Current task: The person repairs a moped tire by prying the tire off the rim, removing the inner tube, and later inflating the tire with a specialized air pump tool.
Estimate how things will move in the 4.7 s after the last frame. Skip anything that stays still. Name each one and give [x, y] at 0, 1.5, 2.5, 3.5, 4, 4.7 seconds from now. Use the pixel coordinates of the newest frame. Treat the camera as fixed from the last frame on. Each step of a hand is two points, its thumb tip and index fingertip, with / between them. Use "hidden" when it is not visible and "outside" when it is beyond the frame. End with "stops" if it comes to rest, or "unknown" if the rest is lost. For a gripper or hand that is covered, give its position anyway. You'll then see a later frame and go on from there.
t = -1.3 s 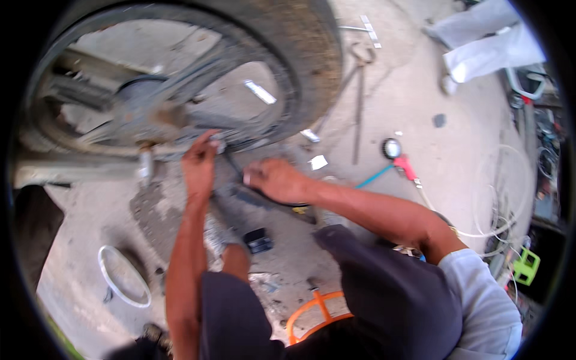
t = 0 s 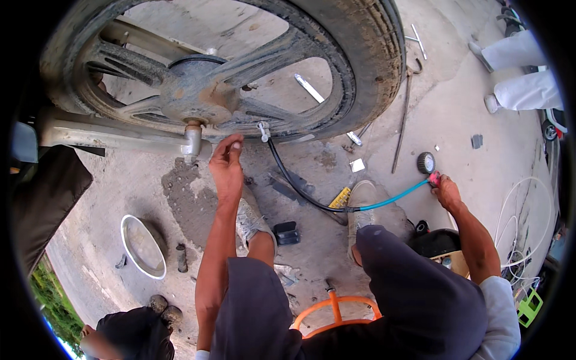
tire inflator with gauge, red handle and hose: [433, 179] [430, 178] [417, 171] [409, 172] stops
left hand: [237, 146]/[239, 138] [248, 181]/[249, 177] [290, 89]/outside [299, 65]/outside [246, 214]/[236, 196] outside
right hand: [433, 191]/[441, 181] [432, 192]/[439, 181] [420, 184]/[422, 177] [413, 179]/[413, 174] [419, 183]/[419, 178] [418, 183]/[418, 177]

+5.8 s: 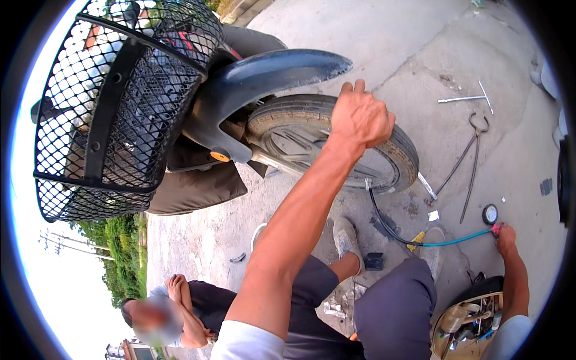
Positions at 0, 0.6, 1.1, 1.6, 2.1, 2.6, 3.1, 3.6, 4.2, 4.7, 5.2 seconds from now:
tire inflator with gauge, red handle and hose: [496, 229] [493, 229] [497, 232] [497, 229] [497, 230] [534, 228] [555, 222] stops
upturned helmet filled with tools: [468, 319] [468, 319] [468, 319] [468, 319] [468, 319] [468, 319] [468, 319] [468, 319] [480, 309] [479, 311] [483, 342]
left hand: [388, 111]/[368, 119] [387, 176]/[387, 175] [364, 175]/[363, 184] [361, 178]/[366, 177] [359, 174]/[359, 182] [392, 227]/[389, 228] [440, 224]/[454, 206] [463, 323]/[483, 299] [433, 332]/[443, 317] [431, 322]/[441, 310] [428, 320]/[436, 306]
right hand: [500, 239]/[501, 231] [496, 242]/[500, 234] [497, 244]/[503, 232] [497, 245]/[505, 231] [497, 247]/[507, 230] [536, 245]/[541, 229] [436, 245]/[451, 217] [440, 316]/[461, 307] [476, 341]/[478, 342] [499, 334]/[498, 336] [521, 322]/[523, 319]

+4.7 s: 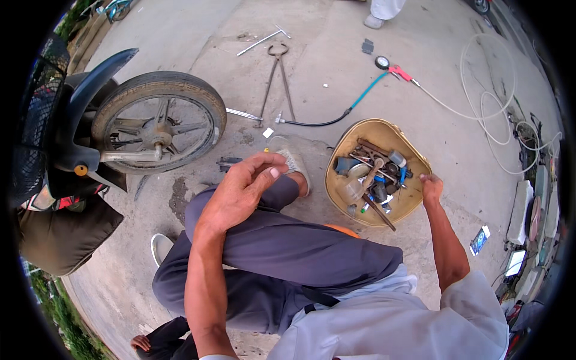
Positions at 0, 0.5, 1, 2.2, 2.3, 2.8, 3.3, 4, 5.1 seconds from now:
tire inflator with gauge, red handle and hose: [398, 71] [398, 71] [398, 71] [398, 71] [398, 71] [398, 71] [398, 71] [389, 74] [298, 123]
upturned helmet filled with tools: [377, 173] [399, 179] [402, 187] [402, 187] [402, 187] [402, 187] [402, 187] hidden hidden
left hand: [277, 171]/[283, 161] [267, 169]/[272, 160] [281, 165]/[284, 159] [268, 170]/[272, 163] [273, 169]/[276, 161] [297, 181]/[302, 180] [249, 244]/[252, 242] [225, 227]/[219, 217] [194, 193]/[190, 190]
right hand: [422, 175]/[424, 177] [427, 144]/[427, 142] [439, 193]/[439, 190] [440, 186]/[440, 183] [444, 184]/[446, 180] [440, 166]/[439, 164] [319, 141]/[314, 128] [300, 114]/[301, 111] [206, 75]/[220, 67]

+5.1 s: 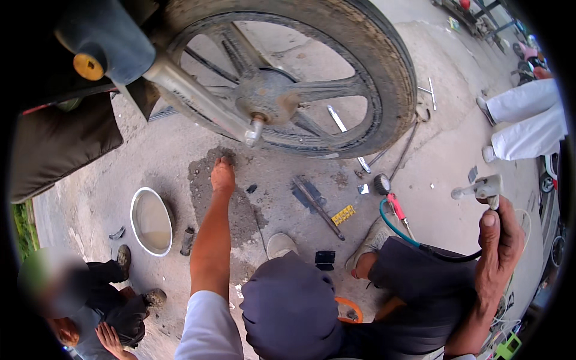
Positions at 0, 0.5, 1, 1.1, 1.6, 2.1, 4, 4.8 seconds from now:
tire inflator with gauge, red handle and hose: [394, 203] [395, 203] [398, 203] [391, 202] [394, 204] [396, 204] [406, 209] [468, 254]
left hand: [230, 167]/[228, 159] [190, 188]/[181, 178] [159, 223]/[155, 214] [175, 211]/[170, 195] [296, 162]/[296, 134] [288, 163]/[290, 149] [292, 144]/[295, 140] [339, 178]/[333, 165]
right hand: [491, 210]/[487, 197] [492, 215]/[492, 194] [470, 203]/[473, 184] [462, 205]/[468, 186] [455, 227]/[464, 206] [466, 232]/[477, 211] [471, 230]/[480, 211] [424, 233]/[425, 221]

